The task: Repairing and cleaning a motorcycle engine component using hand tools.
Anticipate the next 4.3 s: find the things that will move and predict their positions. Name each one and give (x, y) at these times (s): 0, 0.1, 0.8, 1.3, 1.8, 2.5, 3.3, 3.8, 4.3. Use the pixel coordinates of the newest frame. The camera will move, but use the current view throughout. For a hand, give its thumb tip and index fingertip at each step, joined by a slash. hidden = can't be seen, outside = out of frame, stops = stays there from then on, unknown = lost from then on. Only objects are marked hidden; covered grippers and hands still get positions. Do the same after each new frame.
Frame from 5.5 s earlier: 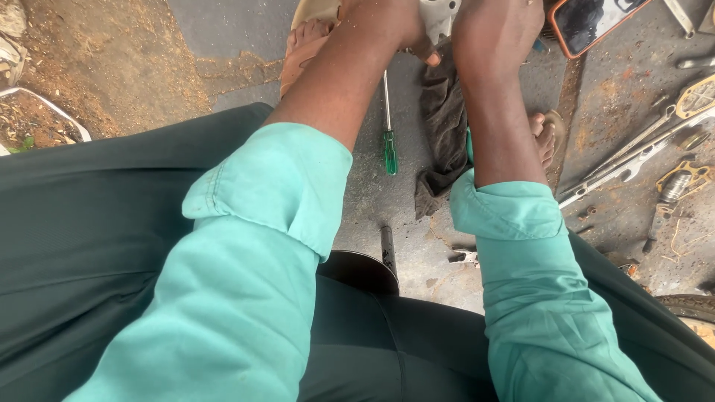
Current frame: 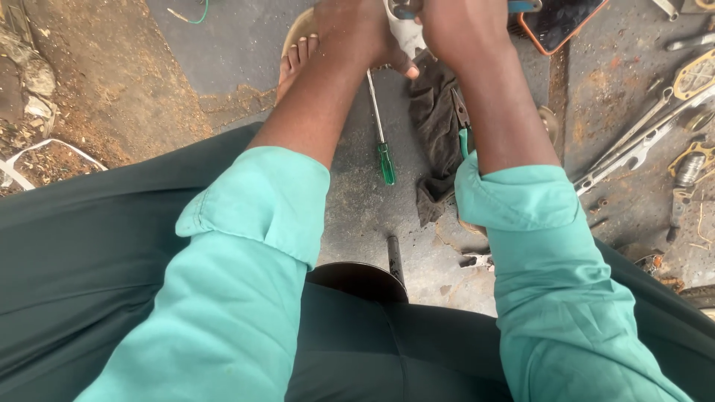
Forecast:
metal engine cylinder head: (407, 25) (410, 24) (407, 24) (415, 19) outside (384, 14) (395, 18) (397, 22) (381, 17)
blue hacksaw blade: hidden hidden hidden (426, 25) outside hidden hidden hidden hidden
left hand: (408, 67)/(383, 16) (408, 69)/(381, 16) (411, 66)/(380, 18) (397, 68)/(373, 29) (390, 84)/outside (394, 80)/outside (390, 75)/outside (390, 79)/outside (392, 81)/outside

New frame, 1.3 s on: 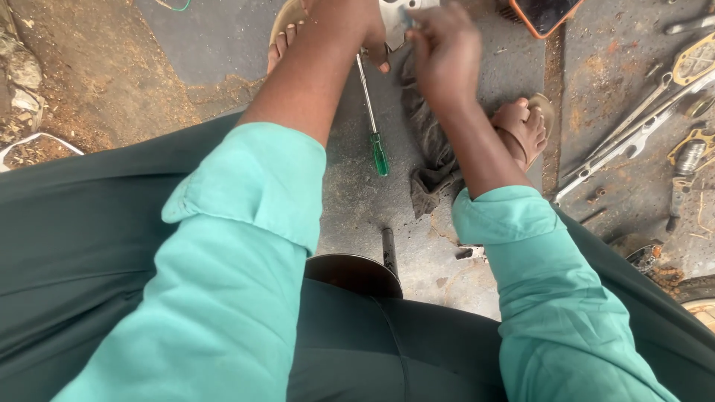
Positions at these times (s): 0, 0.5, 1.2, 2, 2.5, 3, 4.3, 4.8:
metal engine cylinder head: (400, 16) outside (369, 10) (380, 14) (383, 18) (366, 14) (366, 27) (377, 21)
blue hacksaw blade: (410, 20) outside hidden hidden hidden hidden (465, 11) (481, 64)
left hand: (384, 64)/(359, 26) (377, 80)/outside (381, 76)/outside (377, 72)/outside (378, 75)/outside (378, 77)/outside (375, 78)/(358, 2) unknown
right hand: (415, 28)/(414, 13) (409, 9)/outside (391, 6)/(388, 8) (413, 31)/(401, 18) (407, 16)/(395, 1) outside outside (411, 18)/(410, 4)

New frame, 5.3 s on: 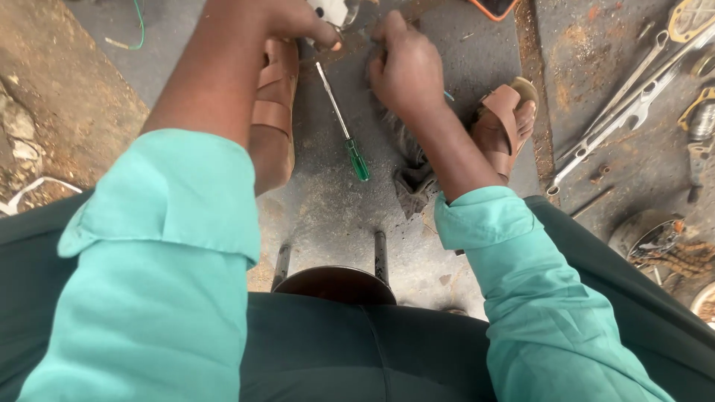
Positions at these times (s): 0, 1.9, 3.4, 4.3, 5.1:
metal engine cylinder head: (333, 11) hidden outside outside outside
green-handled screwdriver: (342, 123) (403, 39) (370, 31) hidden hidden
blue hacksaw blade: (447, 95) (616, 82) stops
left hand: (331, 49)/(307, 14) (325, 41)/(295, 7) (290, 24)/outside (297, 21)/outside (294, 15)/outside
right hand: (377, 47)/(381, 31) (417, 84)/(425, 73) (374, 41)/(372, 24) unknown

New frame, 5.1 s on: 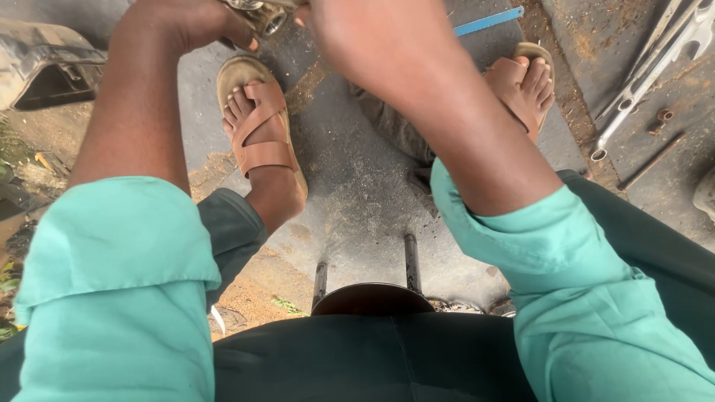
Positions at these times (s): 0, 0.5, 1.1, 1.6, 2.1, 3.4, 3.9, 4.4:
metal engine cylinder head: (261, 13) (257, 10) (242, 5) outside (268, 1) outside outside outside
green-handled screwdriver: hidden (326, 3) (308, 20) (297, 31) hidden (280, 12) (272, 12) hidden
left hand: (252, 43)/(242, 18) (248, 48)/(232, 23) (244, 46)/(229, 14) (254, 33)/outside (263, 32)/(253, 15) (250, 39)/(239, 2) (200, 5)/outside outside

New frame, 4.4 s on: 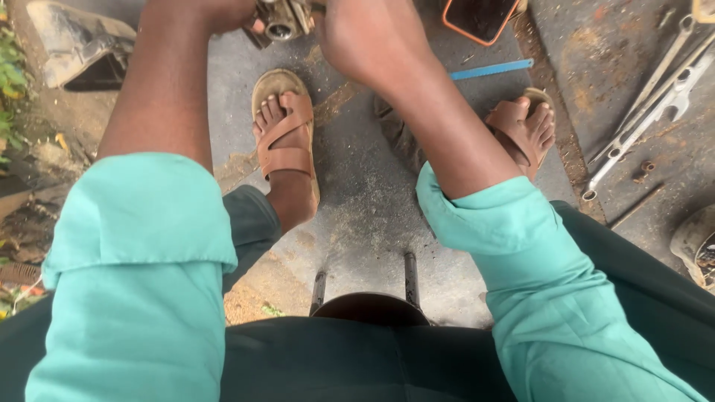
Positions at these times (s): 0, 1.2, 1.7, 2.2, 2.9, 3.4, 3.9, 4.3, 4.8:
metal engine cylinder head: (281, 18) (278, 19) (280, 22) (298, 18) (304, 19) (307, 22) (307, 23) (311, 18) (299, 11)
left hand: (256, 3)/(241, 5) (270, 16)/(249, 8) (265, 17)/(254, 5) (273, 27)/(268, 22) (275, 29)/(272, 29) (282, 28)/(277, 28) (288, 27)/(282, 24) (286, 31)/(281, 26) (286, 32)/(276, 14)

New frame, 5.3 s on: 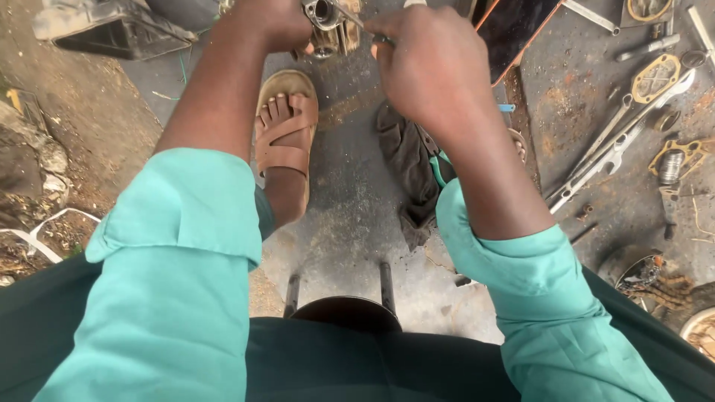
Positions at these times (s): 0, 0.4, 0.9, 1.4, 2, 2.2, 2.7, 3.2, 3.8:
green-handled screwdriver: (364, 27) (355, 46) (346, 49) (344, 46) (342, 42) (345, 41) (326, 77) (319, 51) (339, 45)
left hand: (310, 48)/(313, 17) (305, 39)/(304, 14) (310, 44)/(301, 23) (308, 45)/(301, 26) (310, 48)/(306, 20) (308, 44)/(301, 17) (302, 45)/outside (305, 45)/(312, 3) (301, 48)/outside
right hand: (383, 53)/(376, 31) (375, 65)/(378, 58) (377, 71)/(384, 71) (364, 70)/(379, 69) (366, 73)/(361, 69) (367, 77)/(371, 79) (336, 105)/(342, 109) (329, 98)/(332, 98) (367, 70)/(369, 71)

